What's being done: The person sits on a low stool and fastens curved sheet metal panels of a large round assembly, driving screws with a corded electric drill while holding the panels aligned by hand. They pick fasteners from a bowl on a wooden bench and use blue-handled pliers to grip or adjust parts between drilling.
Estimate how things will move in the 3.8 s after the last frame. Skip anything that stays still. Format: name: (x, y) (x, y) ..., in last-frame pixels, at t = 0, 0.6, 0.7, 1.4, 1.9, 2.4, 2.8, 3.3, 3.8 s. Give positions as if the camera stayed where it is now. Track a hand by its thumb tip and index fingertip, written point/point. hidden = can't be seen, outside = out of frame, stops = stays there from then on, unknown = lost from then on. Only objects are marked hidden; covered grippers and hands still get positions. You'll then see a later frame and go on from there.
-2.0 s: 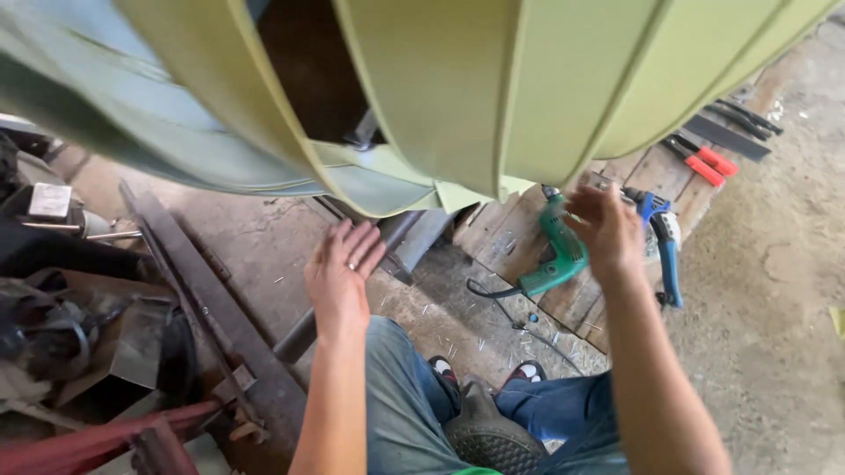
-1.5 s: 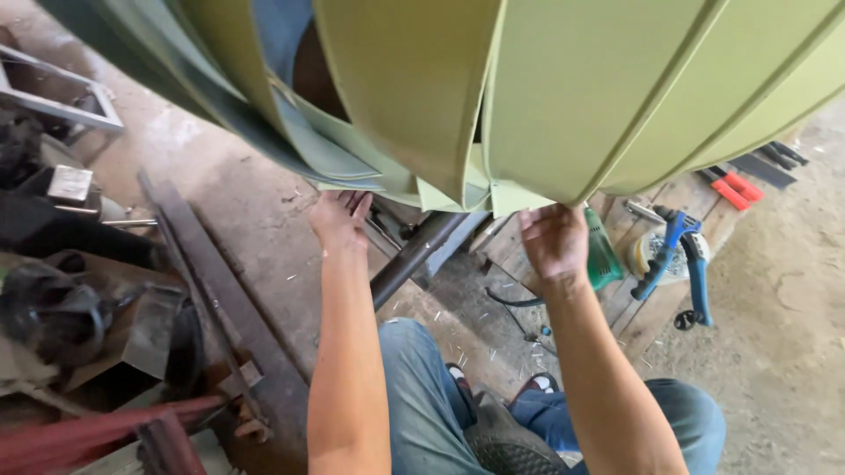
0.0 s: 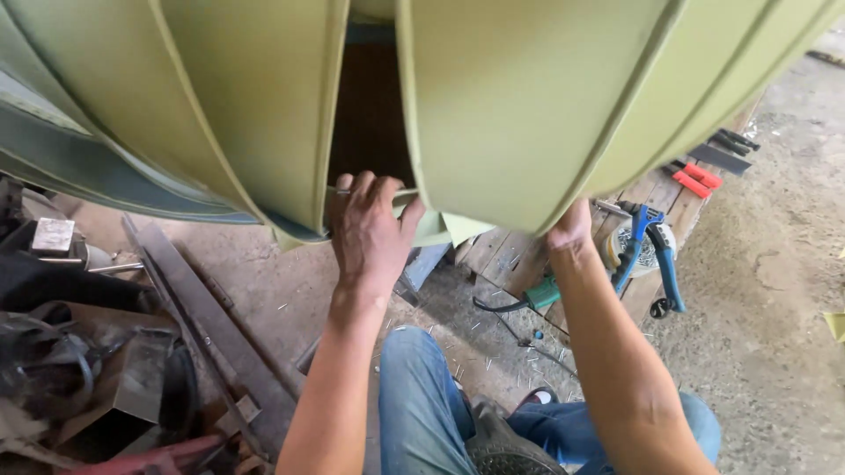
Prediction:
large round green sheet metal vane assembly: (383, 106) (390, 118) (390, 118) (386, 118) (400, 123) (416, 133) (419, 142) stops
left hand: (423, 202)/(398, 195) (440, 196)/(434, 180) (456, 211)/(439, 200) (478, 192)/(487, 194) (477, 194)/(482, 190) (485, 204)/(488, 198) (473, 197)/(475, 197) (478, 203)/(479, 193) (496, 201)/(484, 189)
right hand: (576, 168)/(548, 157) (559, 188)/(540, 195) (524, 199)/(519, 200) (503, 194)/(521, 161) (498, 198)/(523, 167) (505, 199)/(535, 161) (505, 189)/(537, 160) (503, 194)/(535, 163) (502, 196)/(532, 169)

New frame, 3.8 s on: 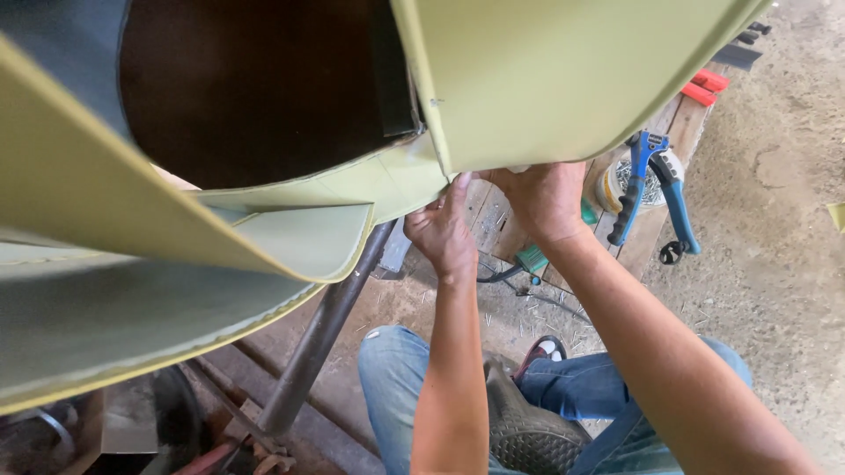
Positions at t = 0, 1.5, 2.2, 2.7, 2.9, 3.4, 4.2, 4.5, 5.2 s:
green corded electric drill: (539, 251) (539, 251) (539, 251) (539, 251) (539, 251) (539, 251) (539, 251) (567, 213) (628, 333)
large round green sheet metal vane assembly: (357, 132) (350, 134) (327, 153) (334, 145) (336, 141) (360, 127) (358, 132) (356, 130) (333, 115)
left hand: (463, 177)/(447, 166) (454, 186)/(430, 168) (455, 188)/(422, 164) (456, 188)/(430, 165) (454, 186)/(432, 163) (461, 179)/(441, 167) (461, 183)/(443, 171) (462, 189)/(438, 170) (449, 174)/(434, 168)
right hand: (467, 172)/(497, 134) (495, 180)/(544, 156) (514, 163)/(519, 140) (522, 147)/(518, 151) (514, 151)/(516, 149) (491, 158)/(501, 137) (534, 239)/(558, 231) (529, 239)/(564, 241) (614, 356)/(626, 307)

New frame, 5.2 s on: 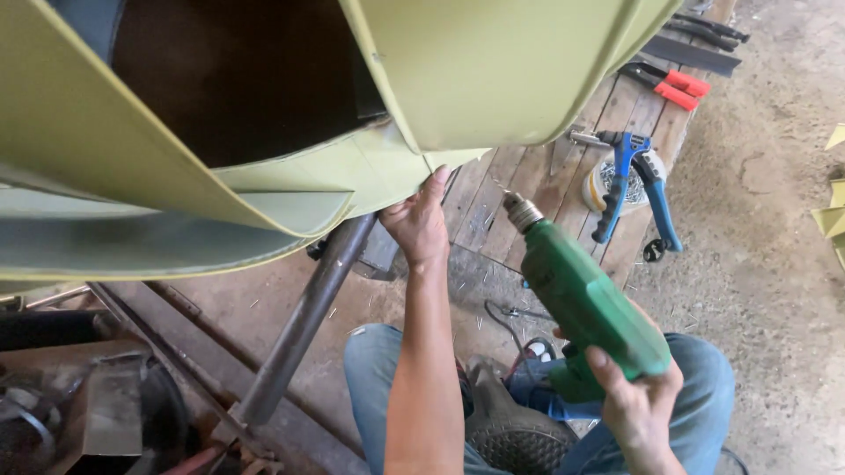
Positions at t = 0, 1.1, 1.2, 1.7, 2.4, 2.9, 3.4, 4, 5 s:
blue hand rivet gun: (632, 168) (632, 168) (632, 168) (632, 168) (632, 168) (632, 168) (632, 168) (643, 167) (489, 174)
green corded electric drill: (588, 303) (508, 323) (503, 323) (500, 320) (529, 337) (556, 231) (562, 211) stops
large round green sheet metal vane assembly: (323, 112) (325, 119) (326, 118) (320, 116) (335, 92) (347, 98) (391, 62) (364, 55) (312, 81)
left hand: (438, 171)/(424, 164) (437, 184)/(431, 174) (438, 185)/(435, 176) (441, 184)/(435, 176) (443, 183)/(437, 174) (446, 173)/(439, 174) (436, 171)/(431, 168) (443, 159)/(431, 156) (447, 156)/(441, 146)
right hand: (597, 345)/(611, 298) (498, 379)/(561, 325) (493, 380)/(557, 324) (491, 366)/(546, 317) (499, 382)/(562, 331) (574, 231)/(549, 225) (573, 260)/(582, 257) (621, 180)/(638, 180) (475, 203)/(510, 192)

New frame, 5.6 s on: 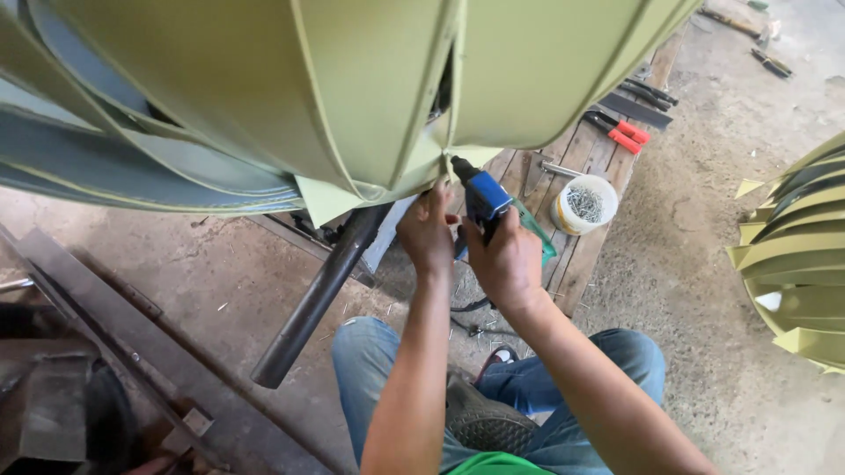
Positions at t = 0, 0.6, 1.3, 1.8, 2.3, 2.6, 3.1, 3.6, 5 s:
blue hand rivet gun: (487, 198) (491, 198) (494, 206) (477, 196) (485, 204) (489, 198) (489, 198) (493, 181) (525, 316)
large round green sheet metal vane assembly: (343, 92) (360, 101) (352, 106) (343, 95) (346, 89) (335, 114) stops
left hand: (438, 181)/(444, 186) (445, 178)/(455, 173) (455, 186)/(446, 180) (509, 181)/(472, 184) (529, 193)/(491, 182) (527, 182)/(494, 184) (525, 182)/(492, 183) (538, 170)/(510, 185) (528, 338)/(502, 332)
right hand: (467, 223)/(498, 220) (474, 219)/(496, 206) (482, 221)/(501, 205) (471, 255)/(489, 215) (463, 251)/(470, 234) (482, 265)/(484, 226) (493, 271)/(498, 215) (477, 231)/(485, 211) (577, 232)/(578, 231)

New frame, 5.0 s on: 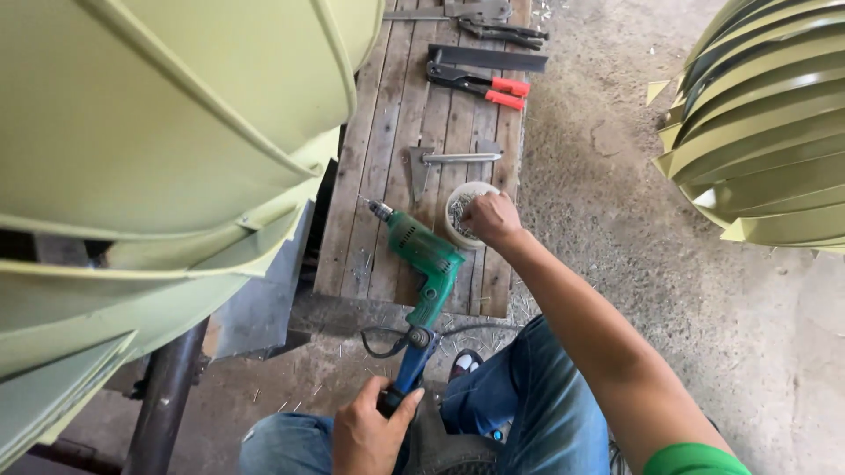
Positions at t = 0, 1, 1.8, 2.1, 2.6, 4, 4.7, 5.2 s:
blue hand rivet gun: (411, 367) (391, 352) (380, 351) (384, 349) (373, 358) (455, 239) stops
large round green sheet metal vane assembly: (158, 185) (158, 185) (158, 185) (158, 185) (158, 185) (158, 185) (165, 158) (108, 175)
small metal rivet: hidden (439, 316) (380, 369) (374, 375) (377, 338) hidden hidden hidden
left hand: (418, 392)/(393, 392) (420, 408)/(387, 415) (365, 407)/(341, 407) (370, 407)/(348, 406) (371, 417)/(340, 423) (45, 434)/(55, 416) (105, 325)/(111, 317) (253, 401)/(253, 412)
right hand: (468, 227)/(471, 225) (442, 320)/(436, 320) (393, 369)/(385, 358) (387, 378)/(385, 367) (409, 369)/(399, 313) (396, 199)/(387, 208) (337, 188)/(302, 190) (311, 167)/(277, 173)

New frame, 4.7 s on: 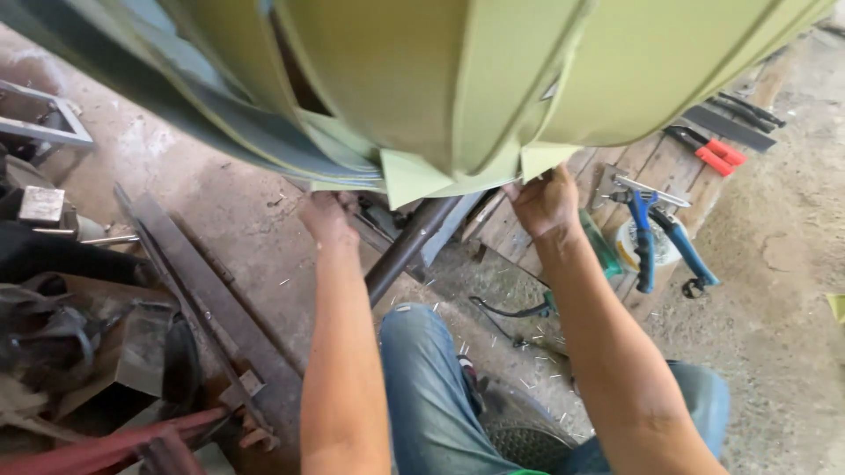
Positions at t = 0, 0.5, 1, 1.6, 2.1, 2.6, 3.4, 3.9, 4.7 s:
large round green sheet metal vane assembly: (422, 79) (399, 62) (423, 73) (386, 79) (400, 89) (417, 83) (464, 42) (461, 43) (382, 103)
low dark stool with textured seat: (518, 438) (518, 438) (511, 426) (506, 415) (506, 415) (506, 415) (506, 415) (506, 415) hidden
left hand: (327, 180)/(333, 176) (423, 282)/(415, 292) unknown
right hand: (561, 153)/(529, 143) (545, 128)/(512, 123) (524, 182)/(499, 174) (534, 133)/(497, 126) (548, 140)/(511, 131) (556, 123)/(536, 118) (558, 120)/(529, 113) (549, 126)/(515, 122) (542, 140)/(511, 136)

